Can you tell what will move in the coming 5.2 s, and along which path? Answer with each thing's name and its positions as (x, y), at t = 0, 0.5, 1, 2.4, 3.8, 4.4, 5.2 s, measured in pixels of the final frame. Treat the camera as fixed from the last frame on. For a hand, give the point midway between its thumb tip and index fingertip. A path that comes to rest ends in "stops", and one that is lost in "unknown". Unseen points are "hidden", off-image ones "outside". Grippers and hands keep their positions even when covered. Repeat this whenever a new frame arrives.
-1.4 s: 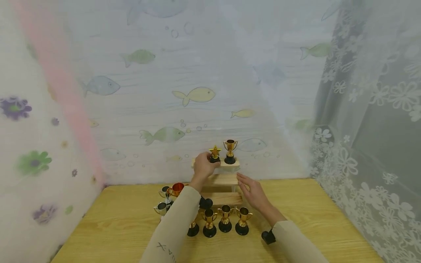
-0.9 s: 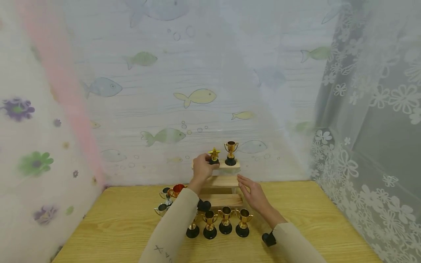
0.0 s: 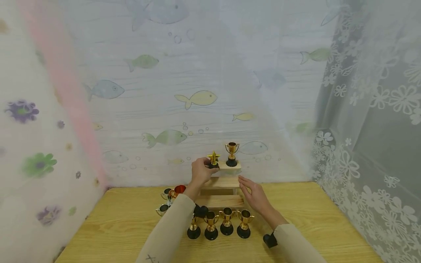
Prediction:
gold star trophy with black base: (214, 160) (213, 161) (212, 163) (211, 172) (211, 187) (214, 194) (221, 213)
left hand: (214, 166) (213, 167) (213, 169) (211, 176) (212, 192) (215, 198) (222, 220)

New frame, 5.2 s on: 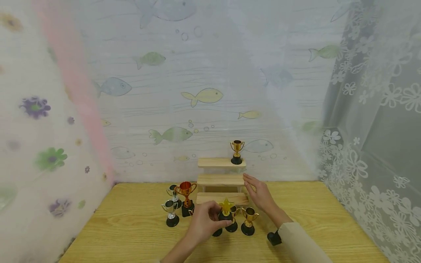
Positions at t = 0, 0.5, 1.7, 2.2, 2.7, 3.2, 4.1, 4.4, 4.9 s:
gold star trophy with black base: (226, 210) (227, 232) (220, 243) stops
left hand: (226, 217) (227, 239) (218, 247) (213, 211) (220, 171) (227, 157) (235, 153) stops

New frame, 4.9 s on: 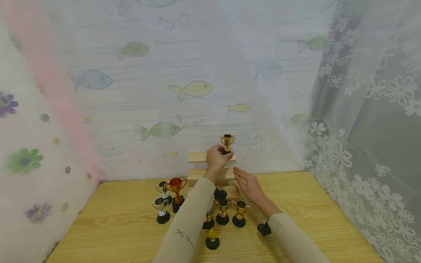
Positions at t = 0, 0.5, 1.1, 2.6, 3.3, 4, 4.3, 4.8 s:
gold cup trophy with black base: (227, 146) (226, 146) (225, 151) (207, 176) (200, 187) (197, 197) (195, 203) (192, 213)
left hand: (226, 151) (226, 152) (225, 158) (208, 183) (201, 194) (198, 204) (196, 209) (194, 219)

